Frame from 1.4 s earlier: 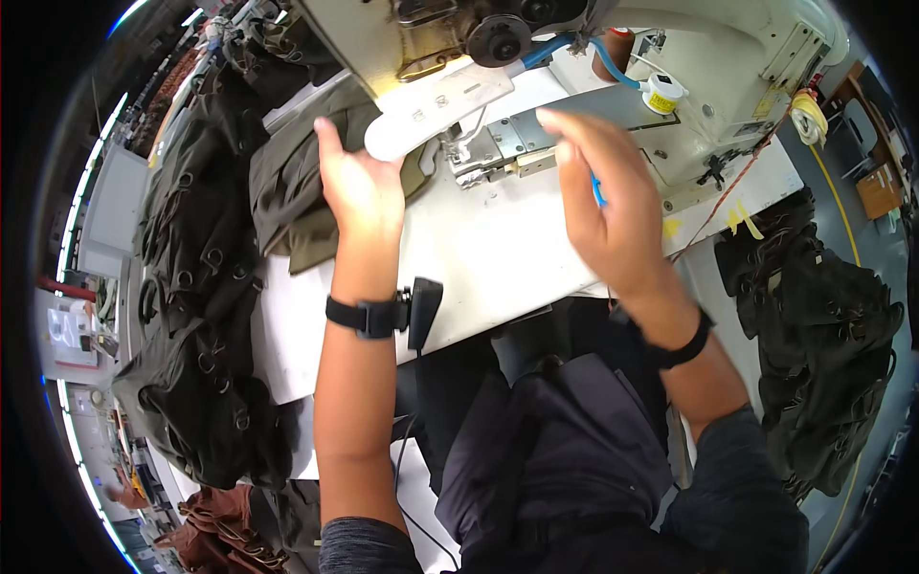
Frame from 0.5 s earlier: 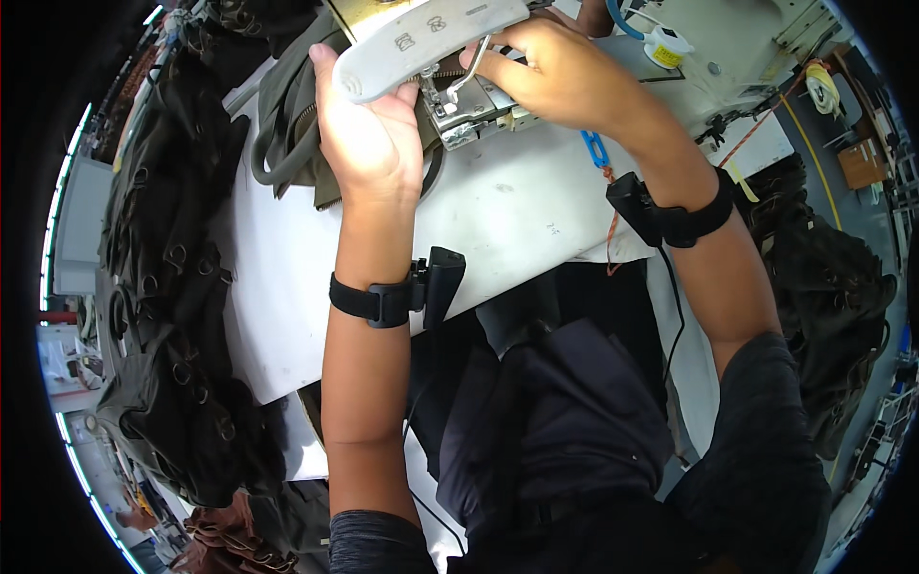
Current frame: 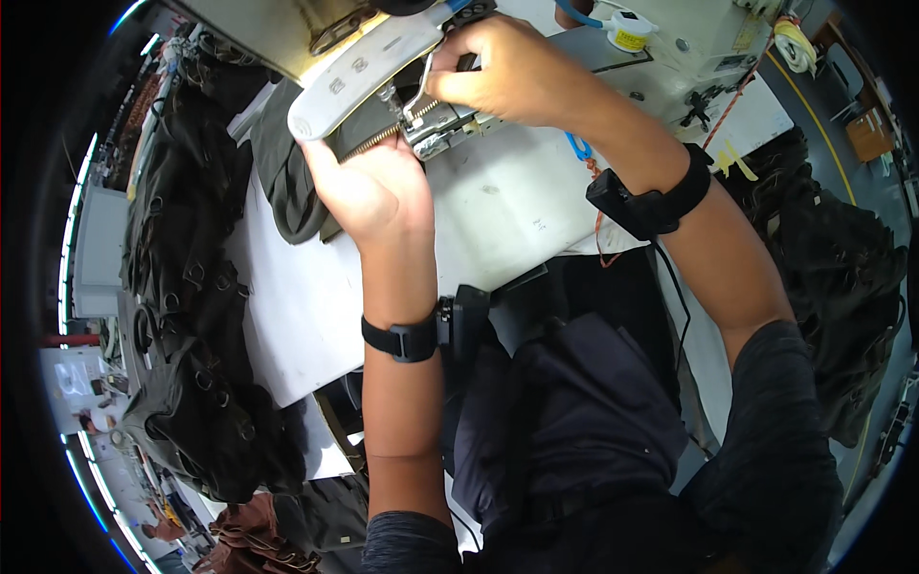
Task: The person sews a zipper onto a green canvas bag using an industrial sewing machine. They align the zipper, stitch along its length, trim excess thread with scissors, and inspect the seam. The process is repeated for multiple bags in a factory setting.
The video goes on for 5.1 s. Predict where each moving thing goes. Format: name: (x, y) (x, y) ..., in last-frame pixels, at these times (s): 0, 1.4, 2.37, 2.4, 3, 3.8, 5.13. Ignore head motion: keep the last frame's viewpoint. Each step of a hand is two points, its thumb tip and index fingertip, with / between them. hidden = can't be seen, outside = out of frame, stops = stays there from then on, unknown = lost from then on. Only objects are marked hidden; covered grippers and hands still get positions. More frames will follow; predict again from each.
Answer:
green canvas bag with zipper: (294, 165) (297, 173) (319, 176) (319, 177) (332, 176) (301, 170) (301, 172)
left hand: (291, 128)/(331, 77) (339, 135)/(366, 103) (386, 140)/(413, 129) (385, 137)/(412, 127) (400, 153)/(429, 172) (408, 151)/(396, 174) (399, 183)/(407, 158)
right hand: (431, 90)/(440, 81) (448, 92)/(451, 85) (425, 74)/(443, 63) stops

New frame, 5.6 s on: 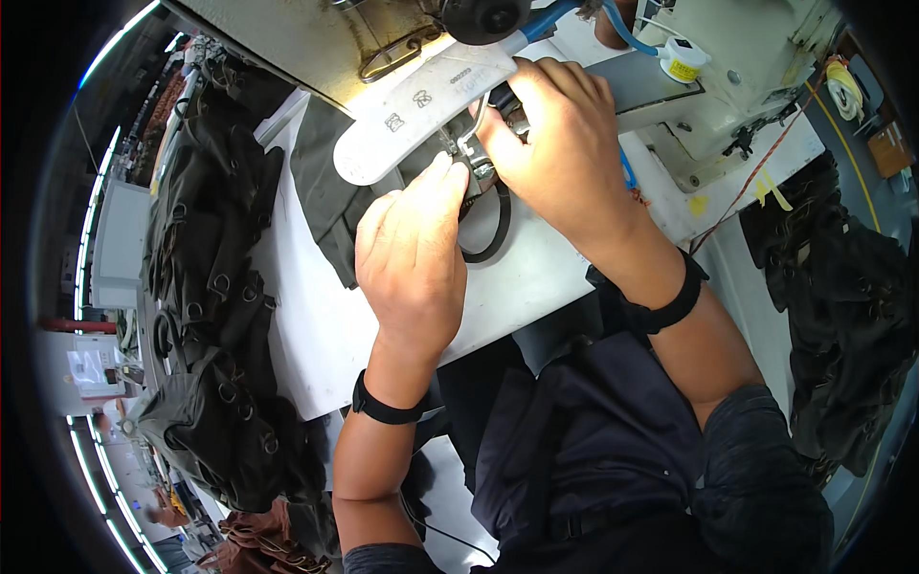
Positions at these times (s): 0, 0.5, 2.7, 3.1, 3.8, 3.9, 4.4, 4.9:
green canvas bag with zipper: (337, 194) (343, 199) (336, 186) (342, 166) (338, 178) (333, 179) (330, 180) (324, 176)

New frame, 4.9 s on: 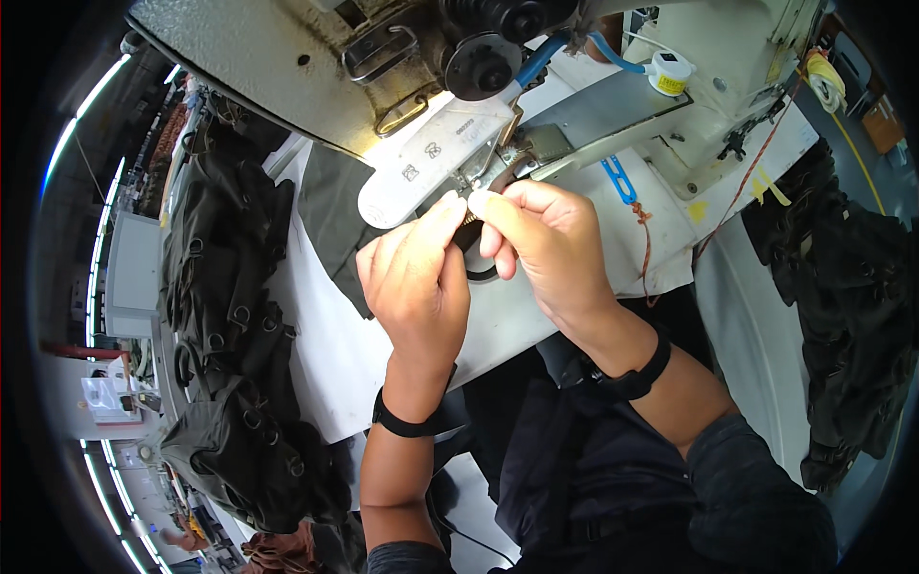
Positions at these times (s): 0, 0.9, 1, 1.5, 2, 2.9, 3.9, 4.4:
green canvas bag with zipper: (342, 212) (348, 206) (347, 207) (346, 205) (345, 216) (343, 212) (402, 284) (473, 349)
left hand: (444, 242)/(458, 212) (452, 232)/(468, 208) (452, 231)/(467, 208) (450, 219)/(462, 207) (450, 220)/(461, 203) (437, 216)/(439, 194) (413, 196)/(420, 176) (449, 206)/(450, 205)
right hand: (485, 198)/(484, 227) (491, 178)/(503, 192) (487, 168)/(494, 182) (480, 157)/(485, 173) (480, 154)/(489, 177) (478, 151)/(492, 177) (484, 153)/(488, 170) (481, 155)/(500, 193)

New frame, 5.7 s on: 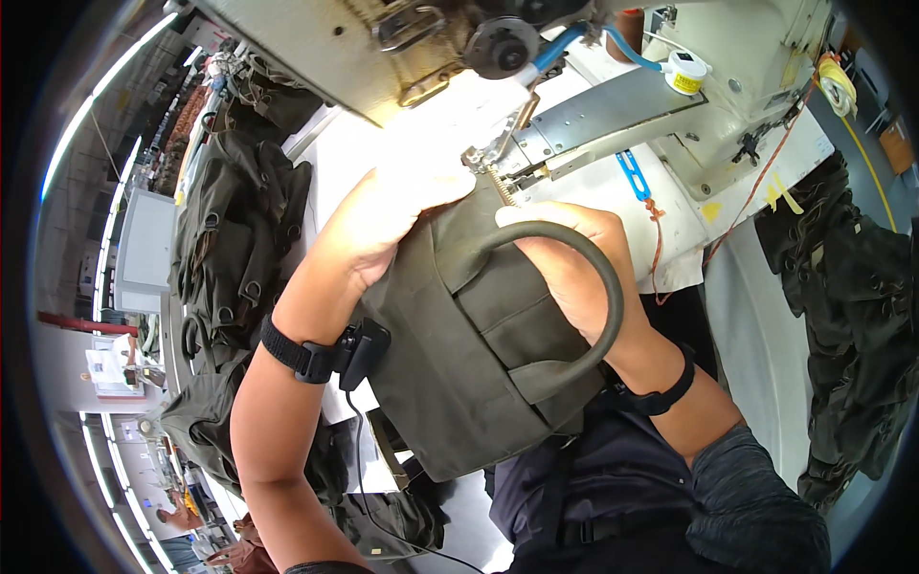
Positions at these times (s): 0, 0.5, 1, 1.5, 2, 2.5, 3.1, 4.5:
green canvas bag with zipper: (474, 337) (467, 329) (454, 307) (455, 301) (471, 314) (424, 268) (463, 306) (431, 314)
left hand: (466, 174)/(469, 142) (459, 171)/(463, 108) (442, 142)/(457, 133) (464, 160)/(481, 133) (445, 187)/(445, 167) (452, 259)/(458, 188) (479, 127)/(475, 128) (564, 340)/(510, 266)
right hand: (512, 230)/(501, 223) (516, 220)/(509, 215) (502, 190)/(496, 187) (538, 203)/(532, 192) (546, 213)/(539, 210) (551, 224)/(550, 214) (535, 195)/(524, 195) unknown

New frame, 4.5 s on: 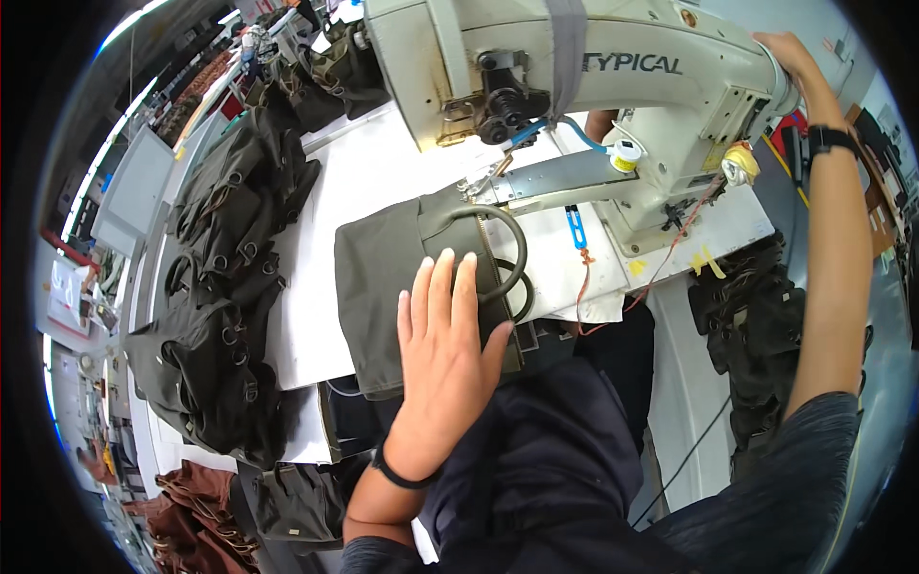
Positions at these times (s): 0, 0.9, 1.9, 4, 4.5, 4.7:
green canvas bag with zipper: (409, 287) (397, 296) (408, 290) (343, 321) stops
left hand: (500, 330)/(472, 262) (522, 279)/(443, 207) (500, 272)/(450, 196) (403, 347)/(401, 276) (383, 338)/(390, 270) (377, 331)/(393, 269)
right hand: (744, 26)/(751, 44) (790, 104)/(781, 104) (501, 174)/(501, 186) (636, 234)/(617, 227) (431, 249)/(427, 256) (446, 234)/(426, 247)

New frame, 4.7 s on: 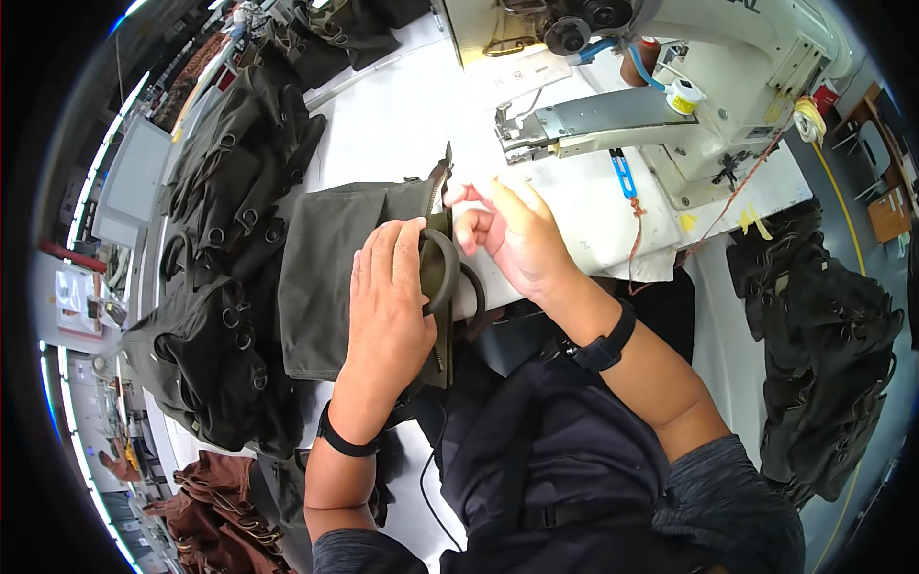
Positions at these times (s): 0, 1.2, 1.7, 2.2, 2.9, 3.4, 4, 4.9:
green canvas bag with zipper: (359, 280) (393, 261) (395, 279) (377, 297) (373, 313) (398, 321) (377, 307) (377, 313)
left hand: (403, 296)/(421, 219) (425, 267)/(447, 235) (448, 342)/(465, 306) (408, 366)/(424, 336) (458, 311)/(467, 294) (421, 253)/(420, 244) (468, 328)/(454, 298) (430, 302)/(430, 264)
right hand: (485, 176)/(460, 192) (509, 234)/(520, 235) (497, 223)/(476, 218) (534, 229)/(528, 223) (526, 328)/(522, 329) (487, 331)/(475, 331) (488, 296)/(479, 300) (450, 286)/(449, 282)

